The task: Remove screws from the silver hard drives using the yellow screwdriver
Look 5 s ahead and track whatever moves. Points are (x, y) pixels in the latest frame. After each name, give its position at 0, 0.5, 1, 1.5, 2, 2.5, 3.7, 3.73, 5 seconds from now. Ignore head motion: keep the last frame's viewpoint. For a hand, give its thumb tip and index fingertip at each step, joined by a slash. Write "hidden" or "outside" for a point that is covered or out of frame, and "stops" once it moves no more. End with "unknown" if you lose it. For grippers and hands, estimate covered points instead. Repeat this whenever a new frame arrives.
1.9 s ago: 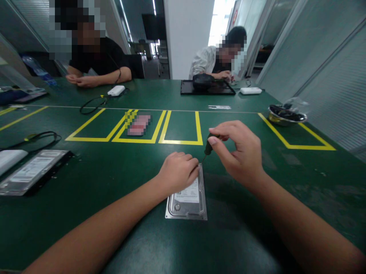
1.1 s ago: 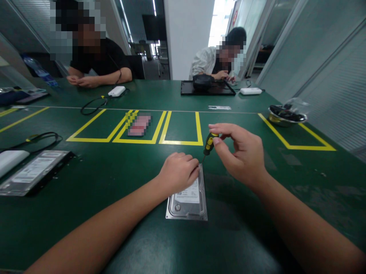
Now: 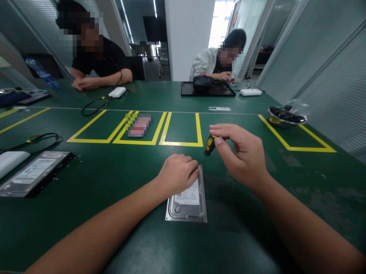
left hand: (199, 169)/(195, 170) (199, 170)/(195, 170) (199, 169)/(195, 170) (200, 169)/(195, 170) (200, 169)/(195, 171) (200, 169)/(195, 170) (199, 169)/(200, 164) (199, 169)/(200, 163) (200, 168)/(205, 154)
right hand: (217, 140)/(209, 136) (216, 141)/(211, 138) (214, 142)/(210, 139) (212, 143)/(209, 140) (214, 143)/(210, 138) (216, 142)/(208, 135) (217, 142)/(209, 140) (218, 143)/(209, 140) (219, 143)/(214, 142)

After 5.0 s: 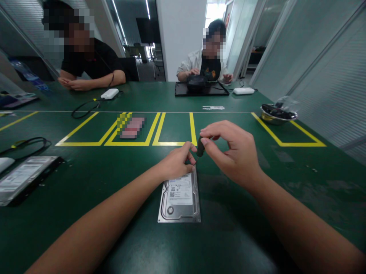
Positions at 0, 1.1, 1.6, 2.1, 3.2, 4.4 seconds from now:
right hand: (206, 140)/(201, 140) (204, 141)/(200, 136) (205, 140)/(204, 138) (210, 136)/(204, 134) (213, 136)/(206, 130) (206, 138)/(201, 134)

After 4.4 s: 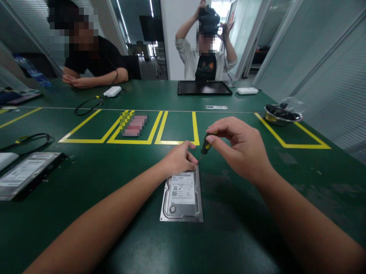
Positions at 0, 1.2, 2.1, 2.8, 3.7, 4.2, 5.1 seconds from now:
yellow and black screwdriver: (206, 146) (205, 146) (205, 147) (216, 141) (206, 148) (208, 145) (209, 145)
left hand: (196, 168)/(195, 150) (196, 167)/(198, 151) (196, 167)/(198, 149) (191, 156)/(190, 148) (164, 159)/(161, 158) (165, 161)/(161, 161) (166, 162)/(162, 161)
right hand: (212, 138)/(207, 133) (214, 140)/(198, 131) (208, 139)/(204, 131) (218, 134)/(215, 124) (209, 151)/(209, 148) (209, 157)/(210, 154) (209, 158)/(209, 153)

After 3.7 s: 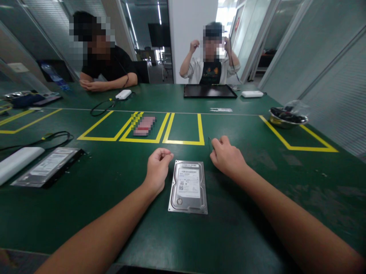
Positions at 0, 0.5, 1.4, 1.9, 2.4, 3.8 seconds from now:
yellow and black screwdriver: (211, 147) (212, 144) (214, 145) (214, 144) (215, 145) (218, 152)
right hand: (214, 150)/(214, 147) (214, 155)/(214, 152) (213, 156)/(214, 152) (213, 156)/(214, 152) (214, 156)/(214, 152) (252, 151)/(254, 153)

